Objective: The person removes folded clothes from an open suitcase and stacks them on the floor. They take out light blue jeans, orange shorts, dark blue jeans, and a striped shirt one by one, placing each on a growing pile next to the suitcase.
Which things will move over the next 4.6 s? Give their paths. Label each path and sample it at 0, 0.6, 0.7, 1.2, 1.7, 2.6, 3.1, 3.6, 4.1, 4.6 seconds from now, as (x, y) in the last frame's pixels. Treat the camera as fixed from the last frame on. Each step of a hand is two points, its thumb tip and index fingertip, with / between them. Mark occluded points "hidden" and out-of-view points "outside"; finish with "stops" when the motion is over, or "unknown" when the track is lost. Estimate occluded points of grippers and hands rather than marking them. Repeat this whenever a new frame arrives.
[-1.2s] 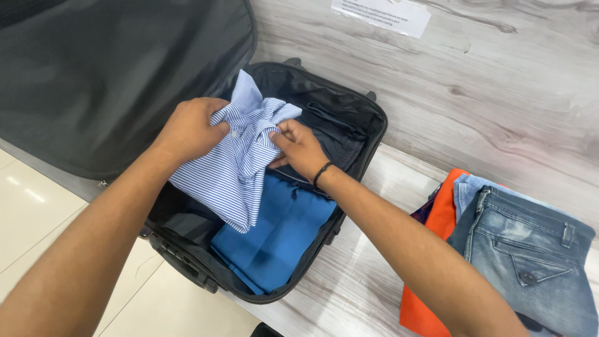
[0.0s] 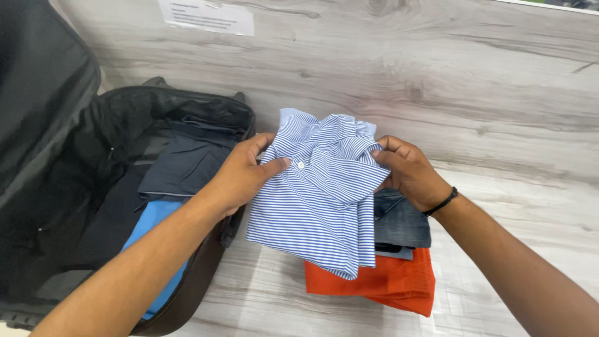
blue and white striped shirt: (320, 189) (390, 196) (391, 196) (392, 200) (392, 201) (384, 203) (386, 201) stops
left hand: (288, 163)/(290, 145) (364, 170)/(360, 150) (368, 170)/(363, 151) (363, 175)/(332, 151) (392, 183)/(378, 146) (389, 192)/(368, 159) (391, 189)/(369, 153) (382, 213)/(354, 170) (380, 218)/(355, 172) (379, 219)/(354, 171)
right hand: (377, 152)/(366, 154) (451, 163)/(441, 167) (450, 163)/(442, 168) (447, 171)/(446, 165) (392, 197)/(398, 154) (390, 202)/(392, 166) (392, 201)/(395, 165) (394, 220)/(399, 176) (397, 217)/(399, 177) (397, 216)/(399, 178)

